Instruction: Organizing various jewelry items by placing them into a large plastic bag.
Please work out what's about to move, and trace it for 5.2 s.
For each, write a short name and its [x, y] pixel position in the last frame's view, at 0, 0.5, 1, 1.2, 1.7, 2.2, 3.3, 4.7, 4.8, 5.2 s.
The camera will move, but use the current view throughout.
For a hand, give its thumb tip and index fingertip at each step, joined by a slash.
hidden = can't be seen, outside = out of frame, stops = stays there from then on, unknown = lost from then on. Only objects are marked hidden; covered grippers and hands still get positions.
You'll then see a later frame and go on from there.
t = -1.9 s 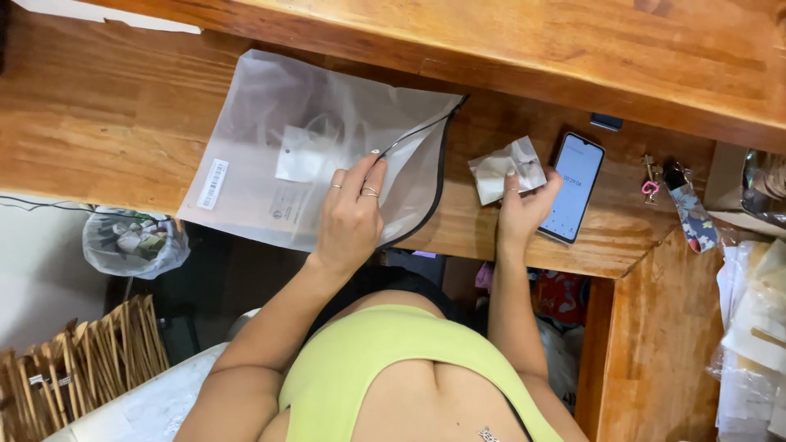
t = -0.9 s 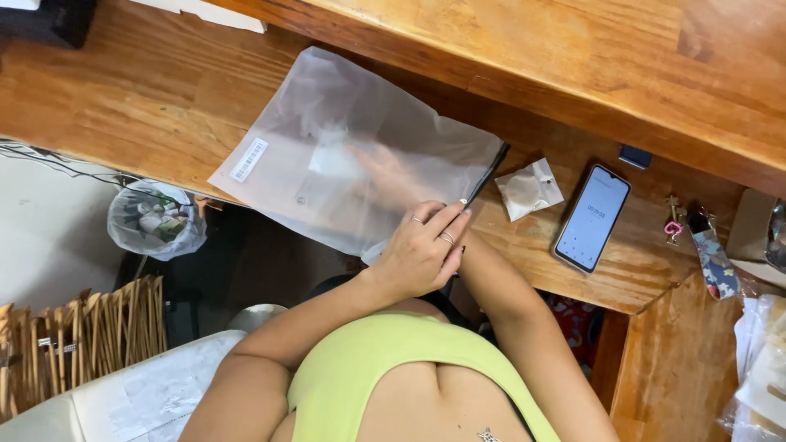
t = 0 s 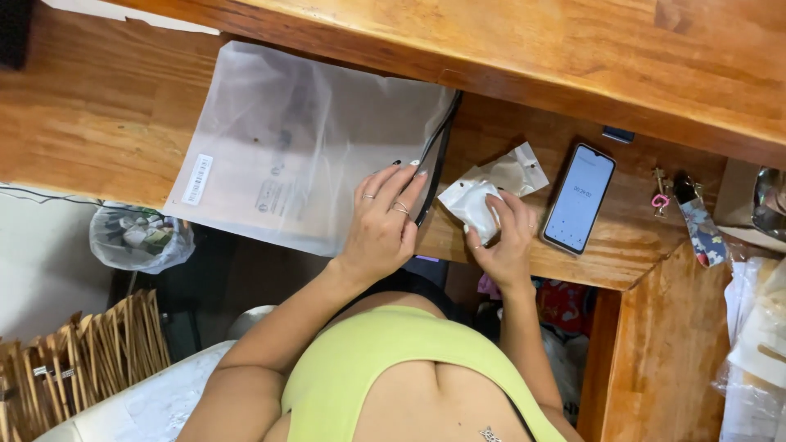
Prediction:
silver bracelet packet: [513, 173] [513, 173] [513, 173] [513, 173] [513, 173] [513, 173] [513, 173] [520, 185] [516, 189] [469, 200]
gold pearl bracelet packet: [473, 206] [475, 201] [471, 190] [494, 208] [484, 197] [447, 206] [347, 169] stops
left hand: [402, 213]/[426, 174] [458, 233]/[477, 217] [480, 205]/[492, 189] [478, 209]/[487, 200] [414, 215]/[397, 199] [405, 197]/[412, 183] [409, 206]/[420, 192] [408, 196]/[411, 185] [414, 201]/[417, 189] [413, 199]/[419, 189]
right hand: [469, 226]/[488, 196] [515, 208]/[524, 199] [527, 206]/[531, 200] [517, 212]/[529, 187] [508, 199]/[506, 198] [466, 202]/[498, 174] [471, 185]/[468, 176] [539, 192]/[563, 183] [545, 204]/[572, 200] [496, 204]/[509, 194]

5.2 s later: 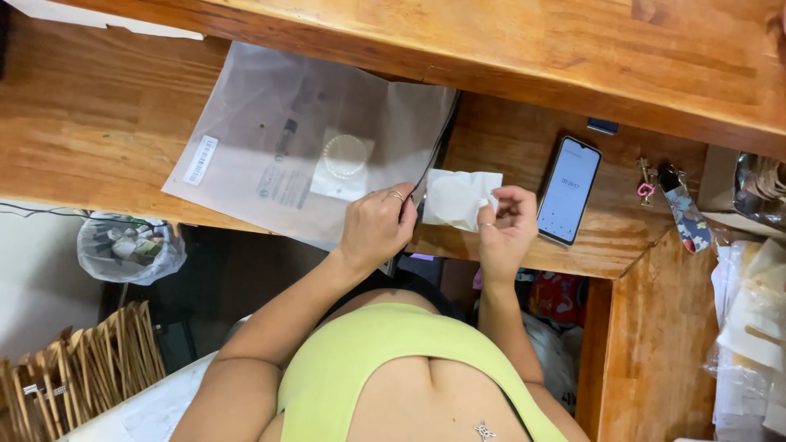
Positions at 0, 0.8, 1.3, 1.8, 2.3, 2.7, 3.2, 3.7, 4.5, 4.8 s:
large frosted zip bag: [313, 145] [307, 149] [312, 153] [318, 154] [317, 157] [318, 154] [318, 153] [324, 162] [322, 154] [322, 152]
silver bracelet packet: [462, 199] [479, 195] [439, 211] [394, 198] [387, 183] [290, 186] [297, 183] stops
left hand: [406, 200]/[412, 190] [395, 203]/[399, 187] [395, 201]/[400, 188] [417, 223]/[422, 208] [416, 221]/[426, 207] [430, 229]/[433, 218] [425, 218]/[430, 205] [466, 118]/[466, 97] [444, 83]/[425, 76] [439, 83]/[421, 64]
right hand: [489, 202]/[500, 192] [518, 196]/[532, 197] [480, 200]/[486, 191] [450, 193]/[445, 187] [427, 180]/[445, 166] [413, 186]/[419, 171] [495, 158]/[508, 149] [465, 130]/[470, 124] [447, 188]/[451, 182] [440, 242]/[444, 237]

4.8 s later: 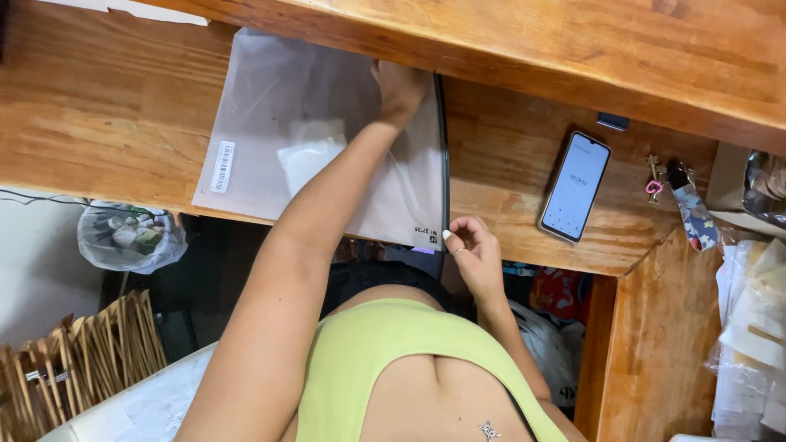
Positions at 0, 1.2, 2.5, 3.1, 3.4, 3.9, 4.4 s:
large frosted zip bag: [325, 141] [339, 143] [345, 146] [338, 152] [347, 151] [339, 141] [351, 147]
left hand: [446, 71]/[428, 51] [434, 252]/[426, 255] [426, 254]/[418, 260] [419, 207]/[415, 188] [411, 201]/[422, 192] [417, 198]/[443, 194] [431, 203]/[454, 197]
right hand: [445, 235]/[449, 229] [435, 253]/[433, 246] [461, 181]/[457, 177] [434, 191]/[442, 206] [455, 183]/[477, 181] [423, 169]/[424, 170] [412, 193]/[408, 178]

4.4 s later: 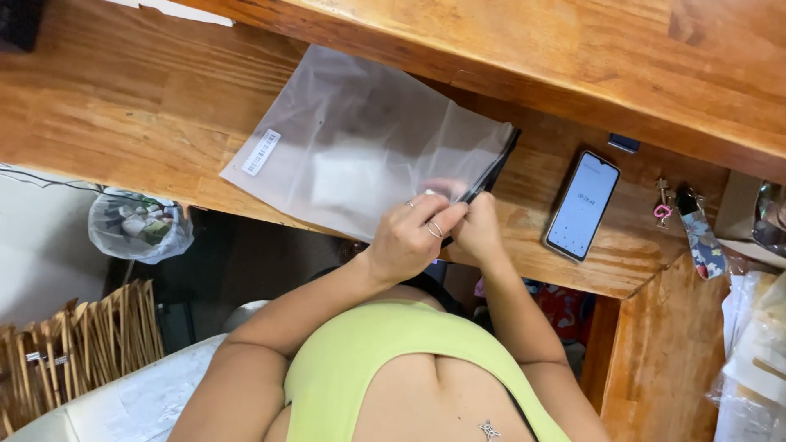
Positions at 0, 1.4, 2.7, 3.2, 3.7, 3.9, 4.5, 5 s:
large frosted zip bag: [368, 150] [365, 149] [352, 145] [355, 141] [344, 138] stops
silver bracelet packet: [348, 179] [348, 179] [348, 179] [368, 186] [547, 183] [515, 203] [474, 209] [474, 209]
gold pearl bracelet packet: hidden [434, 202] [507, 180] stops
left hand: [444, 209]/[467, 205] [406, 192]/[425, 186] [433, 209]/[447, 207] [418, 192]/[432, 189] [404, 183]/[419, 176] [407, 187]/[428, 189] [415, 202]/[431, 191] [407, 206]/[429, 187]
right hand: [424, 199]/[421, 184] [424, 225]/[433, 180] [384, 190]/[389, 188] [393, 192]/[399, 182] [515, 217]/[527, 217] [488, 235]/[482, 231] [526, 203]/[549, 188] [508, 179]/[527, 173]

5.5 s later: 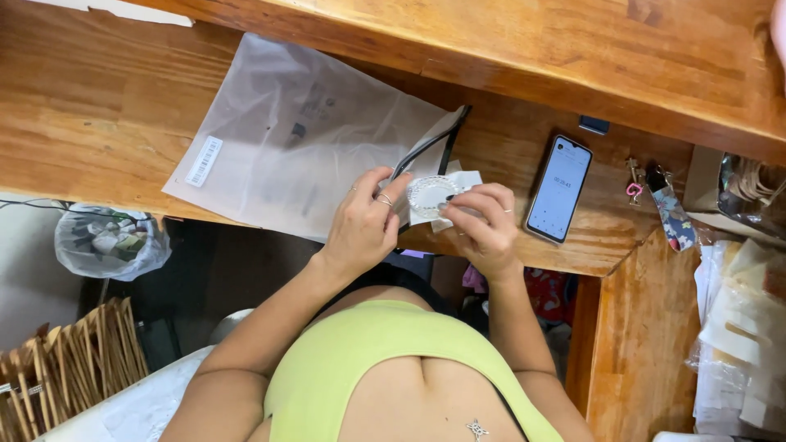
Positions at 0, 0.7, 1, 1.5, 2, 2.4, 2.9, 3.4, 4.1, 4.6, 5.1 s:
silver bracelet packet: [447, 221] [447, 221] [447, 221] [447, 191] [459, 190] [459, 190] [355, 176] [294, 194] stops
gold pearl bracelet packet: [440, 196] [335, 173] [333, 167] [333, 167] [333, 167] [333, 167] [333, 167] hidden hidden [314, 179] [434, 197]
left hand: [388, 207]/[409, 177] [389, 210]/[416, 181] [381, 201]/[404, 167] [385, 204]/[410, 172] [388, 208]/[413, 176] [397, 208]/[412, 172] [404, 221]/[434, 190] [402, 219]/[426, 187] [422, 216]/[442, 198] [400, 210]/[414, 207] [369, 183]/[384, 161]
right hand: [441, 212]/[441, 212] [394, 196]/[386, 201] [439, 200]/[416, 202] [429, 215]/[461, 171] [435, 217]/[469, 181] [443, 223]/[476, 187] [407, 209]/[414, 183] [408, 206]/[411, 199] [346, 201]/[346, 169] [329, 197]/[334, 154] [445, 197]/[448, 171]

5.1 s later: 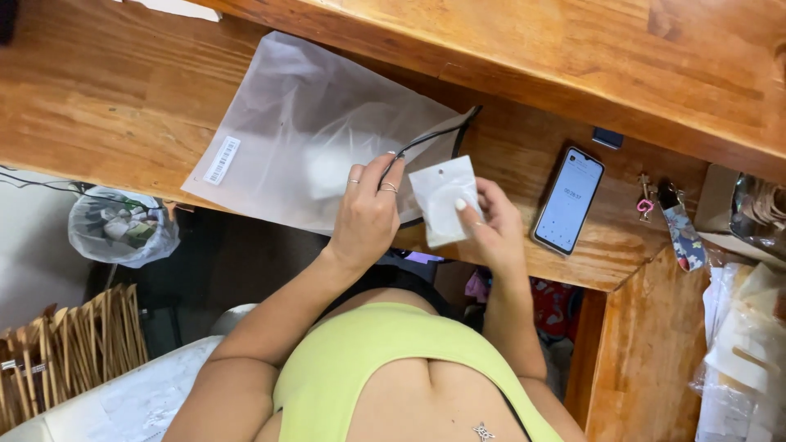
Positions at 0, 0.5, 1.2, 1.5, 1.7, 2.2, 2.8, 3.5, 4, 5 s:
large frosted zip bag: [325, 138] [333, 137] [331, 136] [327, 133] [325, 133] [314, 132] [310, 129] stops
silver bracelet packet: [332, 169] [332, 169] [332, 169] [306, 165] [323, 177] [420, 167] [466, 205] [451, 206] [453, 207] [447, 214]
gold pearl bracelet packet: [446, 200] [486, 171] stops
left hand: [383, 182]/[399, 161] [394, 204]/[413, 168] [411, 225]/[442, 187] [409, 229]/[442, 190] [403, 220]/[434, 182] [374, 194]/[398, 159] [376, 207]/[402, 160] [399, 211]/[415, 199] [402, 211]/[412, 184] [394, 200]/[405, 180]
right hand: [457, 202]/[461, 176] [495, 204]/[487, 178] [424, 197]/[410, 194] [400, 185]/[389, 184] [395, 191]/[388, 189] [409, 208]/[396, 191] [469, 218]/[480, 196] [493, 207]/[491, 199] [487, 209]/[487, 201] [438, 239]/[463, 197]

